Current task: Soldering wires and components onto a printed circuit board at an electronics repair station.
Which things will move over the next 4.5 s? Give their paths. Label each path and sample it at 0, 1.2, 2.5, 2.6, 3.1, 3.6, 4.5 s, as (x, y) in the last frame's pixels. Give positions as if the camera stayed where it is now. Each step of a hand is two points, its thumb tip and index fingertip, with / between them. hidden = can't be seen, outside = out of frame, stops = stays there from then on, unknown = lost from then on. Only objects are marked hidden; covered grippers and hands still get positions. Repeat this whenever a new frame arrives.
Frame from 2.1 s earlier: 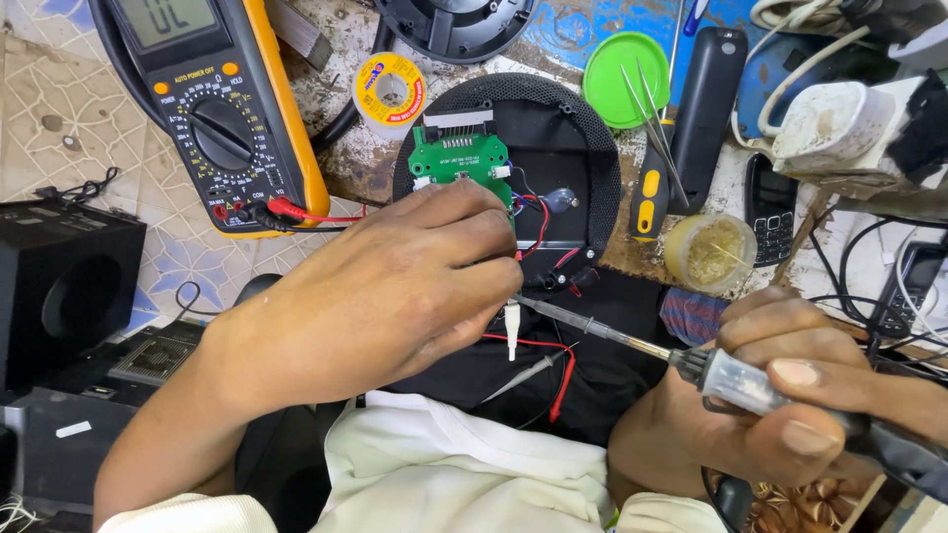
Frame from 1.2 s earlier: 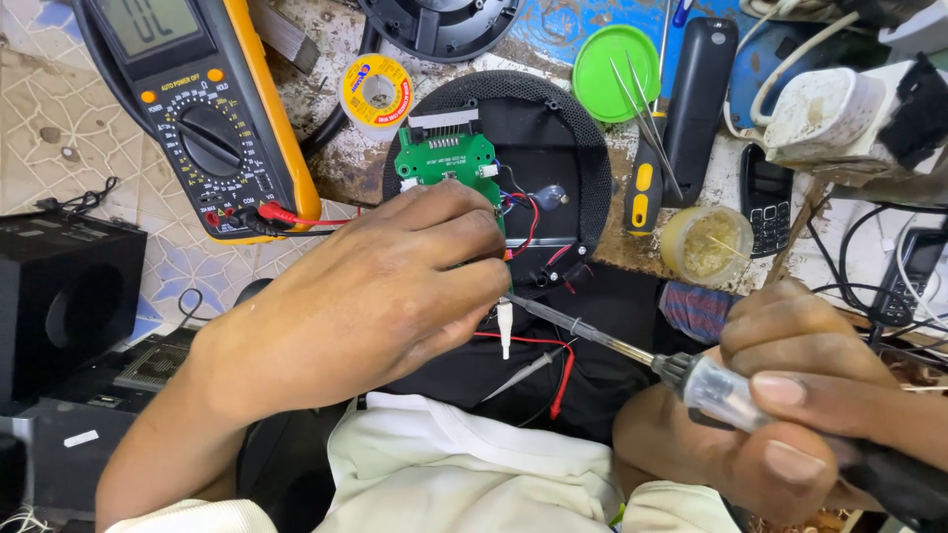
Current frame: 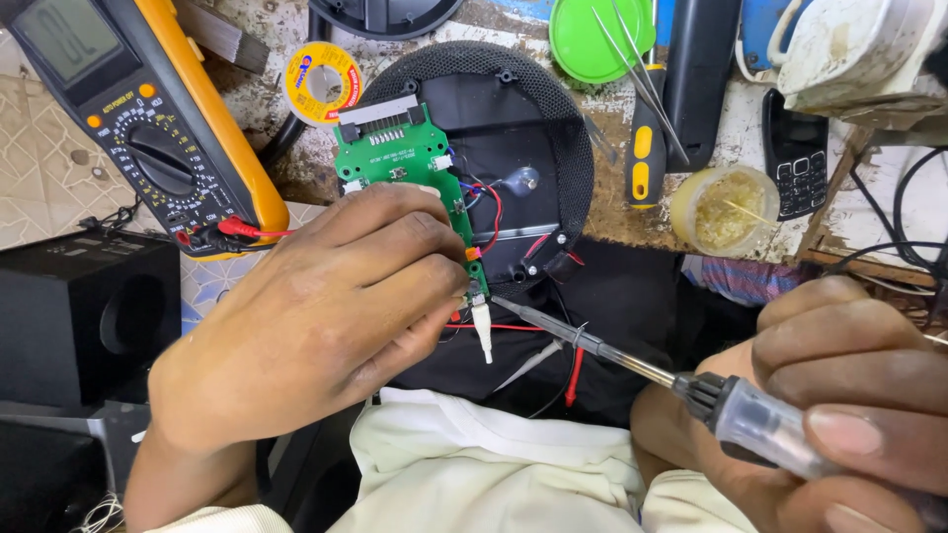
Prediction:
soldering iron with translucent grip: (705, 394) (550, 242) (722, 317) (728, 319) (737, 340) (775, 357) (822, 373)
green printed circuit board: (412, 203) (411, 244) (400, 235) (401, 226) (411, 211) (407, 207) (403, 205)
left hand: (462, 303)/(446, 297) (451, 336)/(454, 316) (444, 318)/(434, 324) (449, 314)/(437, 319) (455, 316)/(450, 306) (459, 301)/(446, 304) (470, 296)/(452, 291)
right hand: (861, 507)/(809, 423) (493, 309)/(520, 325) (709, 434)/(763, 405) (717, 442)/(729, 407) (766, 449)/(705, 400) (852, 449)/(791, 398) (839, 458)/(788, 413)

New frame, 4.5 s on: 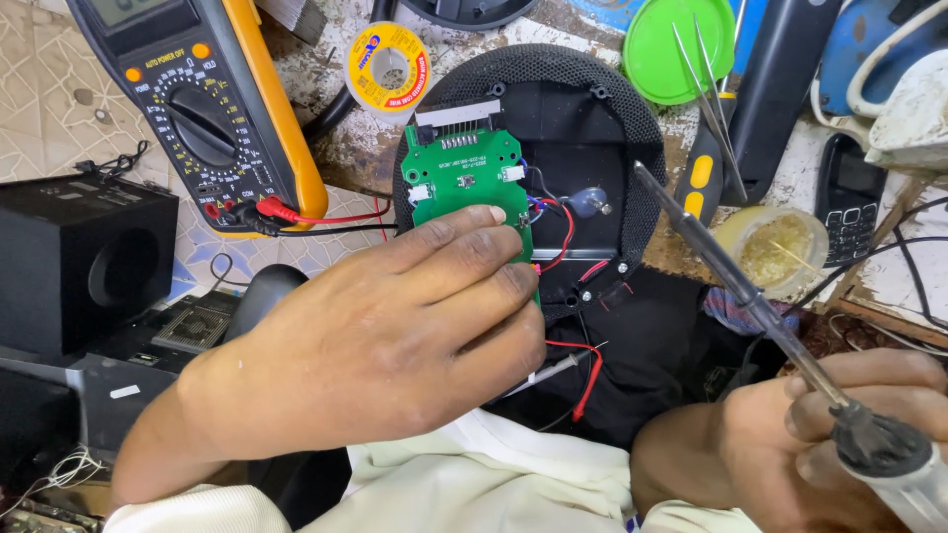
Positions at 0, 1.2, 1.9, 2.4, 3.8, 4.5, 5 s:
soldering iron with translucent grip: (874, 440) (865, 464) (866, 465) (875, 468) (879, 477) (882, 477) (853, 474)
left hand: (536, 323)/(513, 313) (524, 324)/(511, 326) (528, 319)/(518, 322) (531, 330)/(522, 315) (539, 331)/(527, 320) (533, 344)/(526, 313) (508, 349)/(510, 322)
right hand: outside/(824, 471) (897, 484)/(929, 465) outside/(894, 433) outside/(827, 466) outside/(836, 460) outside/(839, 469) (867, 421)/(835, 446)

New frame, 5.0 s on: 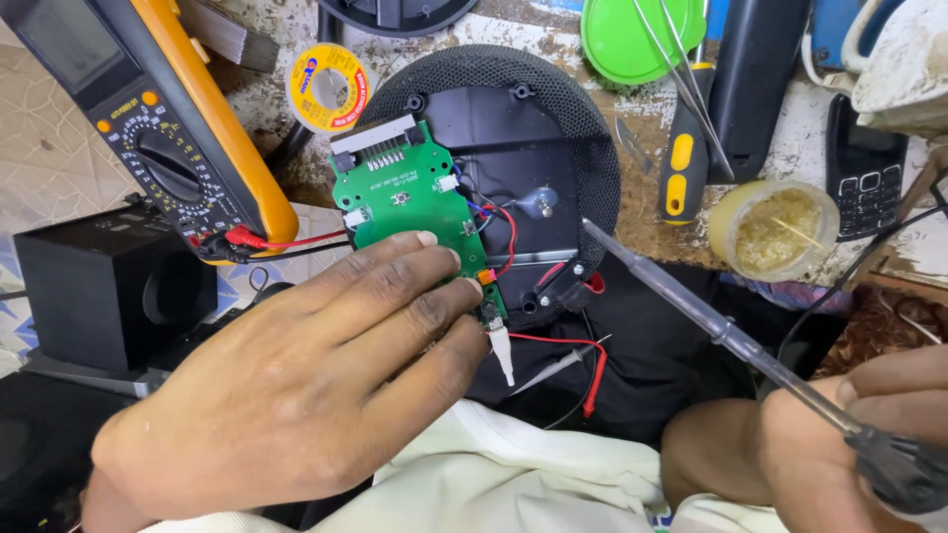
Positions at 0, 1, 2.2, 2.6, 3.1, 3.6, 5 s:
soldering iron with translucent grip: (892, 463) (877, 467) (861, 468) (861, 469) (864, 437) (794, 416) (733, 418)
green printed circuit board: (415, 231) (418, 234) (419, 237) (419, 237) (422, 238) (425, 241) (428, 252)
left hand: (457, 356)/(466, 327) (447, 348)/(461, 319) (480, 362)/(480, 313) (483, 360)/(481, 319) (483, 356)/(489, 314) (483, 353)/(487, 316) (496, 365)/(494, 327)
right hand: (906, 405)/(871, 433) outside/(854, 471) (933, 518)/(852, 465) (935, 509)/(858, 469) (928, 529)/(862, 447) (904, 350)/(944, 330) outside/(846, 469)

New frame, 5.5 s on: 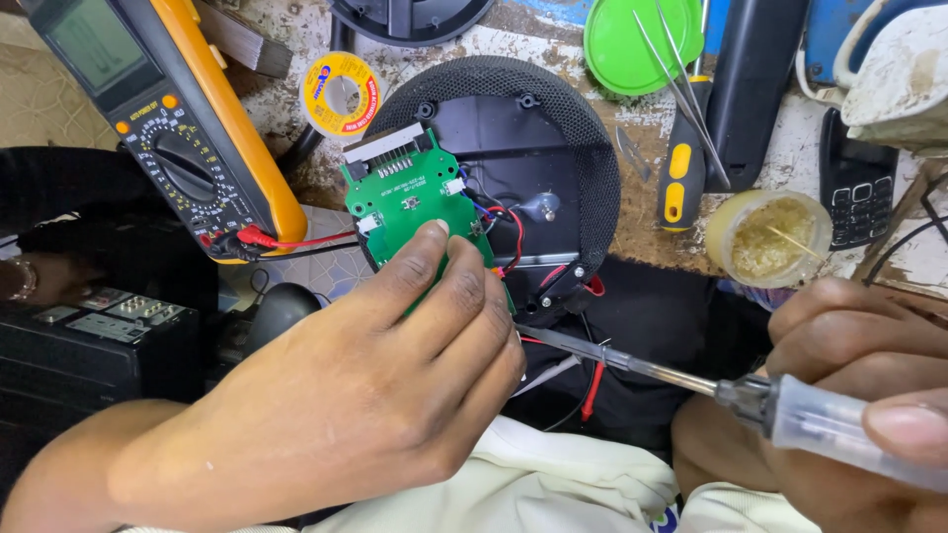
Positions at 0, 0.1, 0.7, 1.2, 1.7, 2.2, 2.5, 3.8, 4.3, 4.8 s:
soldering iron with translucent grip: (749, 400) (770, 406) (737, 399) (710, 400) (690, 424) (700, 439) (701, 439) (676, 429) (679, 437) (698, 445)
right hand: (873, 345)/(867, 372) (879, 336)/(920, 333) (938, 531)/(811, 432) (905, 530)/(808, 413) (818, 509)/(765, 457) outside/(768, 474) (764, 517)/(757, 464) (713, 465)/(718, 459) (723, 488)/(725, 457) (741, 480)/(748, 454)

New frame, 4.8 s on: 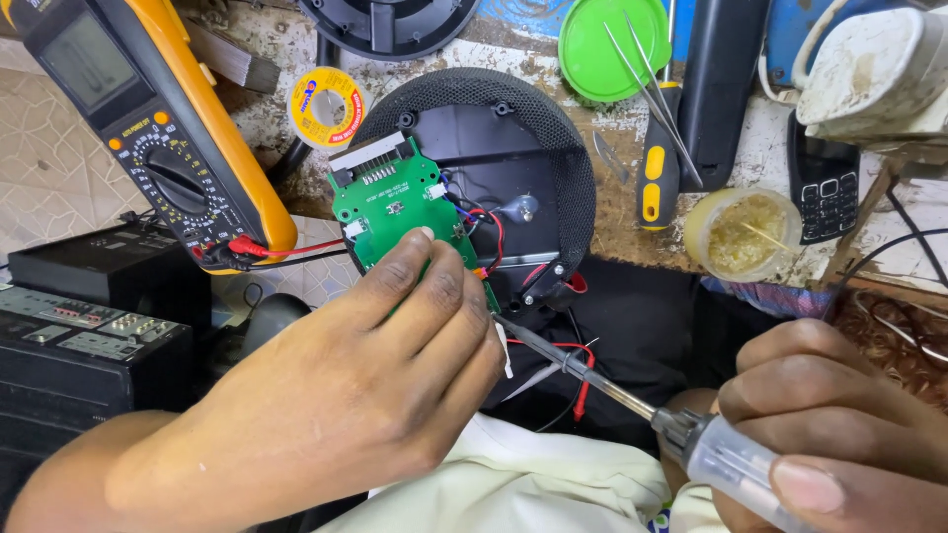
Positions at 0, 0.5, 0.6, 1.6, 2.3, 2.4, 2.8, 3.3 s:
soldering iron with translucent grip: (677, 431) (650, 415) (647, 412) (645, 415) (641, 413) (641, 413) (636, 411) (650, 422)
right hand: (717, 461)/(724, 438) (683, 444)/(706, 448) (680, 434)/(700, 435) (692, 451)/(716, 449) (735, 501)/(723, 425) (768, 495)/(731, 426) (733, 490)/(722, 445) (710, 449)/(730, 452)

